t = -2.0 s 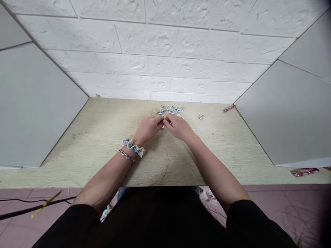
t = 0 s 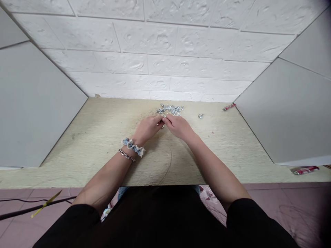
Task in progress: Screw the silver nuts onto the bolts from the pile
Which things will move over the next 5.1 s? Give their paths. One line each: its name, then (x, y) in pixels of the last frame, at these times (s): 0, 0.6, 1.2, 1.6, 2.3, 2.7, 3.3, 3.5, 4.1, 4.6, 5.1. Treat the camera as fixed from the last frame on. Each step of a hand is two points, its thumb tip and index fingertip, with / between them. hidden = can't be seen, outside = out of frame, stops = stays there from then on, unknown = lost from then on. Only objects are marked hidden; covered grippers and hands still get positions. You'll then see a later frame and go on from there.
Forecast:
right hand: (163, 119)/(165, 125) (163, 121)/(163, 122) (164, 120)/(164, 123) (164, 118)/(165, 124) (165, 120)/(163, 119) (164, 118)/(166, 125) (164, 120)/(162, 118) (165, 120)/(162, 118) (164, 119)/(165, 126) (163, 119)/(165, 124) (164, 121)/(163, 123)

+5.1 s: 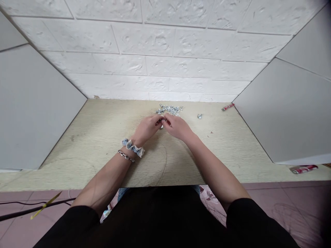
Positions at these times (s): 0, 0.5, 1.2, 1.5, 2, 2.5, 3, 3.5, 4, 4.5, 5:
left hand: (161, 123)/(165, 121) (161, 125)/(163, 126) (161, 127)/(164, 128) (160, 125)/(163, 126) (161, 123)/(165, 120) (161, 124)/(165, 122) (160, 124)/(166, 122) (161, 123)/(165, 122) (160, 124)/(165, 122) (161, 124)/(165, 124) (162, 123)/(165, 121)
right hand: (163, 121)/(162, 123) (162, 123)/(163, 127) (162, 124)/(164, 131) (161, 122)/(164, 127) (164, 122)/(161, 120) (163, 121)/(163, 125) (163, 123)/(162, 122) (163, 121)/(163, 125) (162, 122)/(163, 123) (163, 120)/(163, 125) (165, 123)/(162, 121)

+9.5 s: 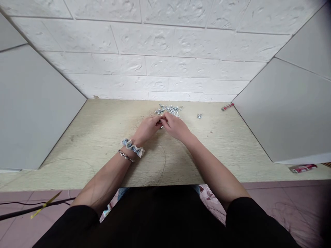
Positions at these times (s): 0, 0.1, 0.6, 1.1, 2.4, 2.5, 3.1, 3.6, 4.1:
right hand: (163, 120)/(161, 121) (163, 120)/(162, 122) (163, 120)/(161, 121) (162, 119)/(164, 125) (162, 120)/(164, 127) (161, 120)/(163, 125) (166, 122)/(160, 119) (165, 122)/(161, 120) (166, 122)/(163, 122)

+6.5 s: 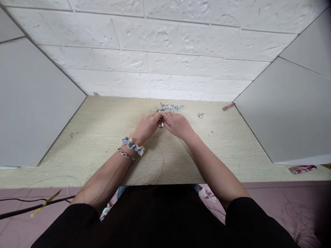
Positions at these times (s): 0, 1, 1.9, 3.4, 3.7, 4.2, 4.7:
right hand: (164, 121)/(161, 117) (163, 118)/(165, 122) (166, 120)/(161, 117) (164, 120)/(163, 120) (163, 117)/(166, 123) (165, 119)/(161, 115) (165, 120)/(161, 117)

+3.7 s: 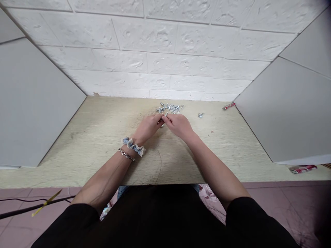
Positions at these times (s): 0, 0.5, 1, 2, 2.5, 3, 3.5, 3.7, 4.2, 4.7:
left hand: (164, 122)/(165, 119) (161, 120)/(164, 115) (161, 121)/(164, 117) (162, 122)/(165, 121) (161, 122)/(165, 118) (162, 122)/(165, 119) (161, 123)/(164, 121) (161, 122)/(163, 123) (160, 124)/(164, 122) (162, 125)/(163, 127)
right hand: (163, 117)/(166, 123) (165, 119)/(161, 115) (165, 120)/(161, 117) (163, 119)/(164, 123) (165, 120)/(161, 118) (165, 121)/(162, 119) (164, 119)/(163, 123) (164, 119)/(164, 124) (164, 122)/(163, 123) (165, 123)/(164, 126)

